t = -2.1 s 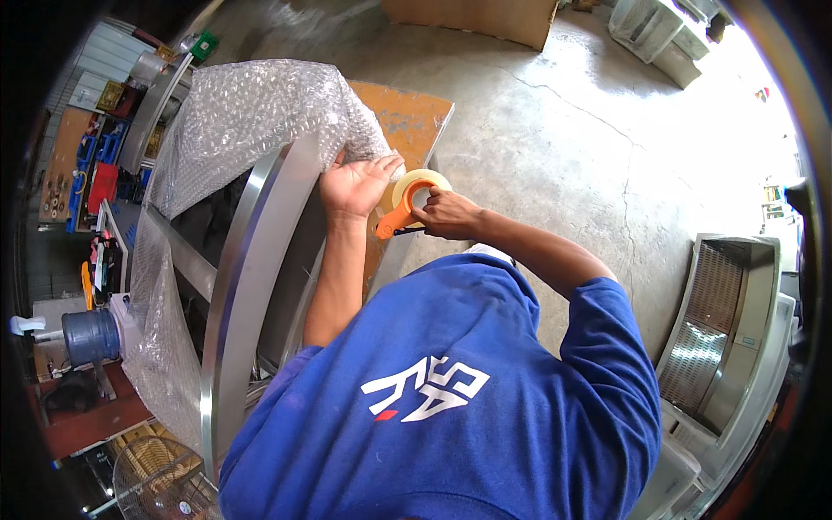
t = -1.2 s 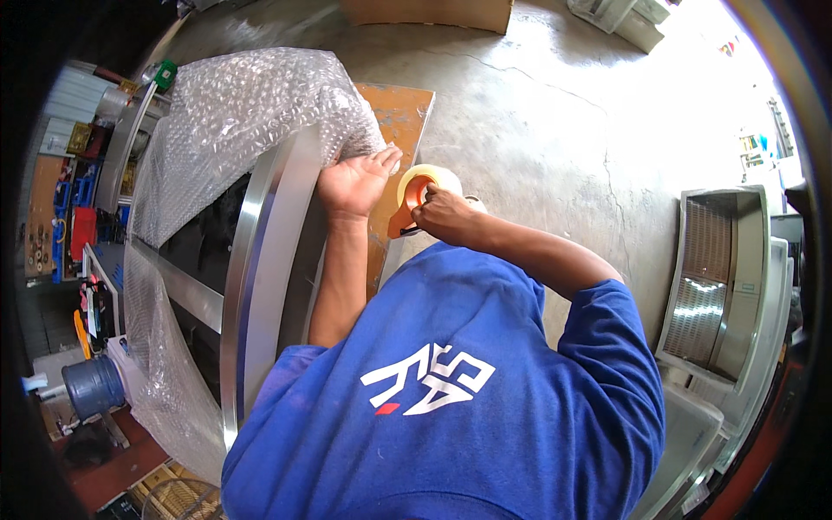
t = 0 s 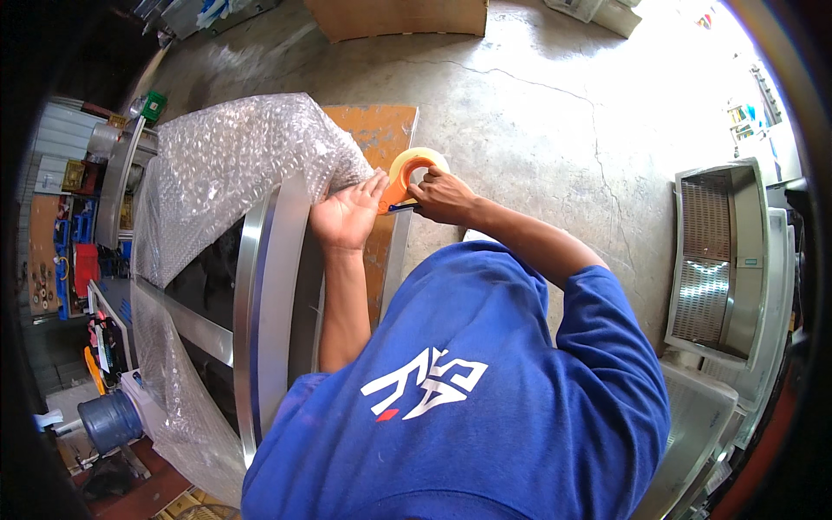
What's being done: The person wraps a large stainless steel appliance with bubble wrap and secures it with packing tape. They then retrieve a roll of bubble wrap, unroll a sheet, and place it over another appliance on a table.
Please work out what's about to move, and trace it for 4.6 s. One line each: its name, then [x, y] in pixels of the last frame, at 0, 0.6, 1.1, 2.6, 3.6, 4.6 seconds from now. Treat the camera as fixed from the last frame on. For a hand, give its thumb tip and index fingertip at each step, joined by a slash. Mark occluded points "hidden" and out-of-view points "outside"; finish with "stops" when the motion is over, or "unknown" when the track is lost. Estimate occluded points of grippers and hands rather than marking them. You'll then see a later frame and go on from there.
orange and blue tape dispenser: [412, 177] [406, 172] [390, 171] [381, 171] [384, 158] [337, 158]
large bubble wrap sheet: [234, 159] [243, 208] [250, 243] [294, 280] [222, 229] [264, 270]
left hand: [323, 176]/[371, 170] [343, 216]/[369, 188] [388, 229]/[379, 212] [428, 233]/[421, 239] [412, 221]/[398, 234] [371, 179]/[349, 202]
right hand: [415, 211]/[419, 190] [413, 207]/[413, 177] [421, 184]/[393, 171] [416, 180]/[388, 172] [416, 165]/[398, 154] [354, 167]/[341, 152]

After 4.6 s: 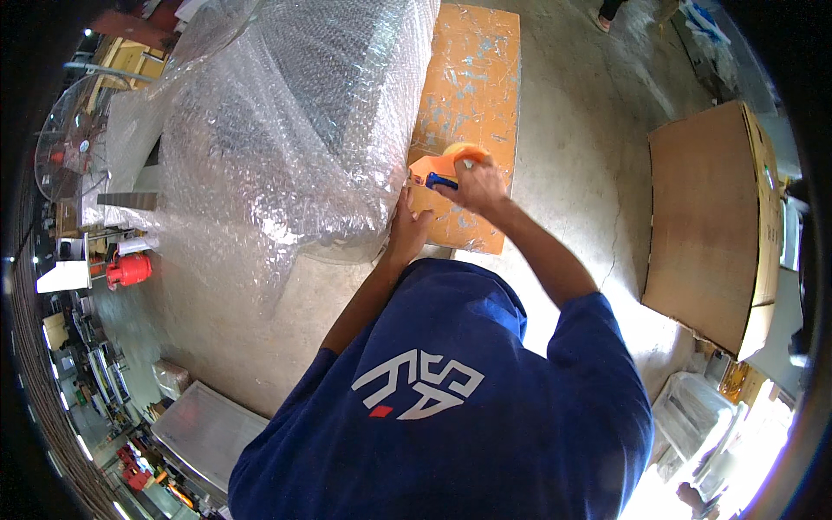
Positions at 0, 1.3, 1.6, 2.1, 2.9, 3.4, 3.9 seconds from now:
orange and blue tape dispenser: [451, 168] [455, 313] [439, 248] [420, 232] [438, 196] [447, 133] [486, 198]
large bubble wrap sheet: [299, 123] [394, 136] [395, 99] [375, 83] [310, 124] [305, 111] [307, 111]
left hand: [425, 208]/[404, 183] [372, 275]/[378, 271] [338, 229]/[341, 225] [324, 177]/[316, 183] [384, 239]/[354, 207] [417, 190]/[397, 182] [424, 155]/[420, 160]
right hand: [436, 190]/[462, 170] [461, 336]/[476, 311] [436, 282]/[445, 256] [410, 261]/[429, 241] [450, 220]/[448, 190] [446, 155]/[451, 122] [485, 188]/[485, 205]

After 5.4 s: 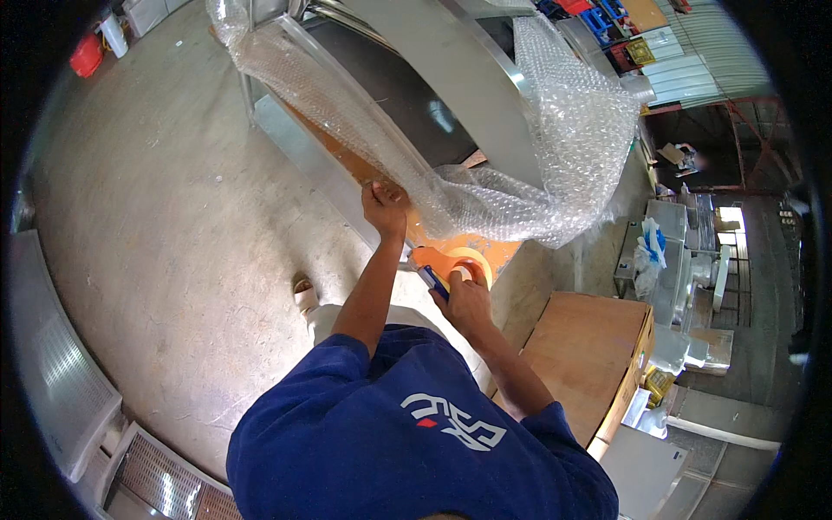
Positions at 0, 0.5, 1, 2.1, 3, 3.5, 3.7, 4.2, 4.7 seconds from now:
orange and blue tape dispenser: [451, 269] [440, 251] [475, 204] [438, 300] [220, 119] [202, 36] outside outside outside
large bubble wrap sheet: [566, 156] [500, 138] [431, 103] outside stops
left hand: [378, 182]/[384, 184] [393, 168]/[387, 167] [444, 241]/[430, 221] [421, 288]/[419, 280] [181, 161]/[173, 173] [173, 57]/[169, 67] [202, 13]/[201, 20] [220, 20]/[224, 24] outside/[278, 1]
right hand: [433, 294]/[453, 284] [449, 267]/[463, 254] [466, 228]/[478, 211] [438, 296]/[436, 309] [214, 122]/[235, 129] [192, 34]/[205, 53] outside/[224, 1] outside outside

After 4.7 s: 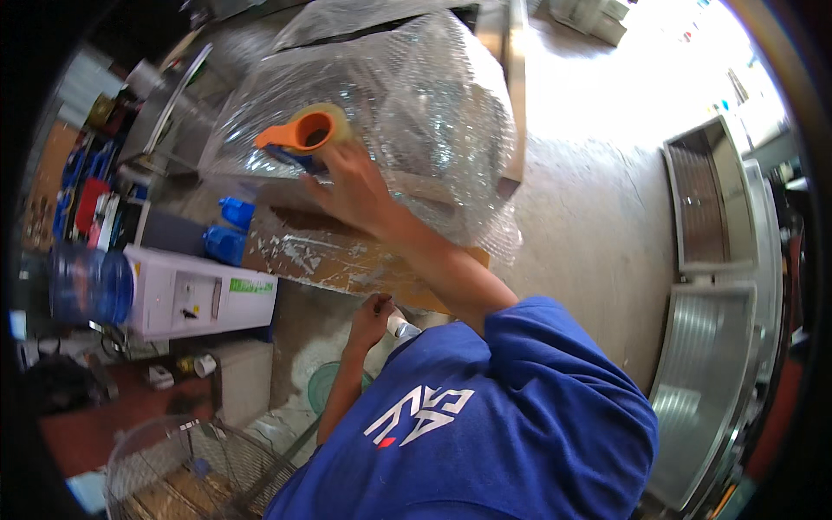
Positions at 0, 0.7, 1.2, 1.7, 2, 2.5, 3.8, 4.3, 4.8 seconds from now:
large bubble wrap sheet: [403, 117] [419, 120] [483, 107] [483, 120] [452, 111] [424, 118] [412, 115] [414, 106] [427, 102]
left hand: [389, 302]/[388, 298] [456, 181]/[439, 174] [544, 154]/[530, 127] [492, 239]/[513, 220] [489, 214]/[506, 195] [476, 245]/[482, 223] [465, 226]/[465, 192] [469, 218]/[467, 195] [504, 273]/[502, 226]
right hand: [310, 182]/[322, 162] [470, 260]/[495, 206] [520, 214]/[515, 212] [506, 222]/[511, 200] [505, 193]/[501, 184] [479, 229]/[482, 217] [487, 233]/[488, 232] [460, 227]/[462, 219] [455, 241]/[453, 227]

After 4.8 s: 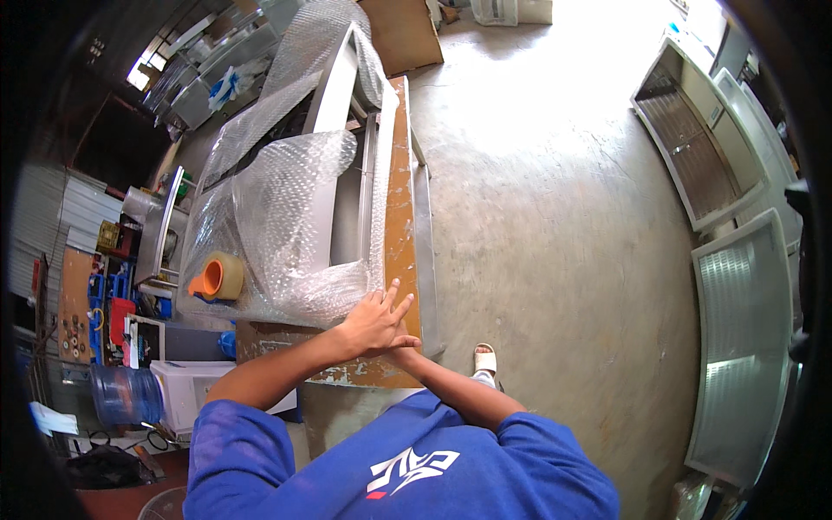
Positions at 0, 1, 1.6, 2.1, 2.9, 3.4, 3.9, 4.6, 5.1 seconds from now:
orange and blue tape dispenser: [217, 278] [226, 272] [300, 387] [403, 310] [400, 338] [386, 367] [328, 349] [331, 358] [347, 389]
large bubble wrap sheet: [279, 221] [274, 227] [274, 232] [262, 228] [258, 231] [274, 228] [286, 231] [299, 207] [294, 218]
left hand: [416, 346]/[409, 296] [395, 335]/[392, 322] [370, 326]/[370, 316] [367, 329]/[366, 326] [366, 333]/[364, 332] [364, 336]/[362, 333] [374, 327]/[375, 322] [377, 300]/[389, 287] [356, 331]/[377, 323]
right hand: [371, 323]/[370, 309] [226, 301]/[229, 282] [317, 436]/[317, 383] [420, 281]/[412, 296] [404, 299]/[389, 330] [403, 337]/[378, 357] [359, 340]/[343, 323] [343, 338]/[328, 343] [339, 392]/[350, 394]

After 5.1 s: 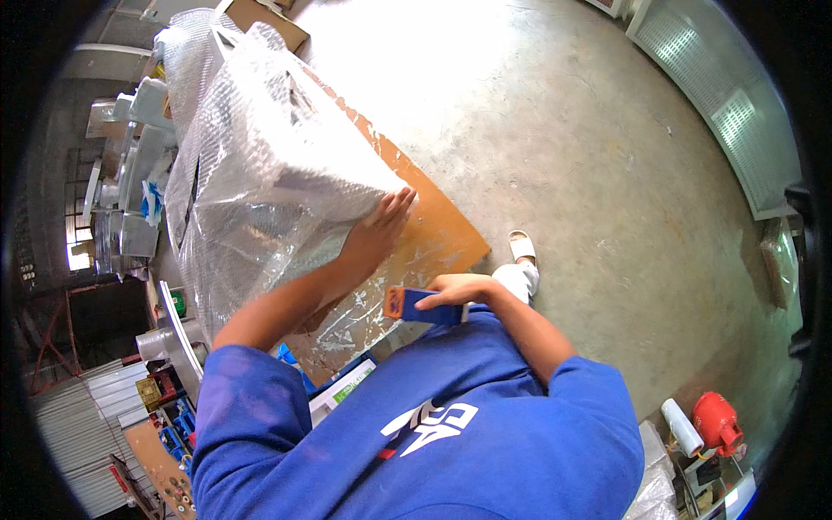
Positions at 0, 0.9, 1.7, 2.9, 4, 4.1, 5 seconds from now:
orange and blue tape dispenser: [425, 305] [462, 233] [406, 263] [412, 326] [554, 83] [545, 85] [416, 21]
large bubble wrap sheet: [266, 175] [242, 208] [256, 196] [261, 195] [207, 166] [207, 166] [226, 260]
left hand: [392, 232]/[405, 208] [404, 138]/[399, 142] [399, 203]/[390, 201] [410, 216]/[419, 206] [238, 98]/[232, 109] [260, 79]/[250, 91] [258, 168]/[248, 209]
right hand: [419, 310]/[433, 311] [471, 205]/[452, 225] [423, 237]/[402, 245] [404, 325]/[422, 322] [546, 69]/[555, 89] [535, 69]/[543, 87] [404, 18]/[420, 23]

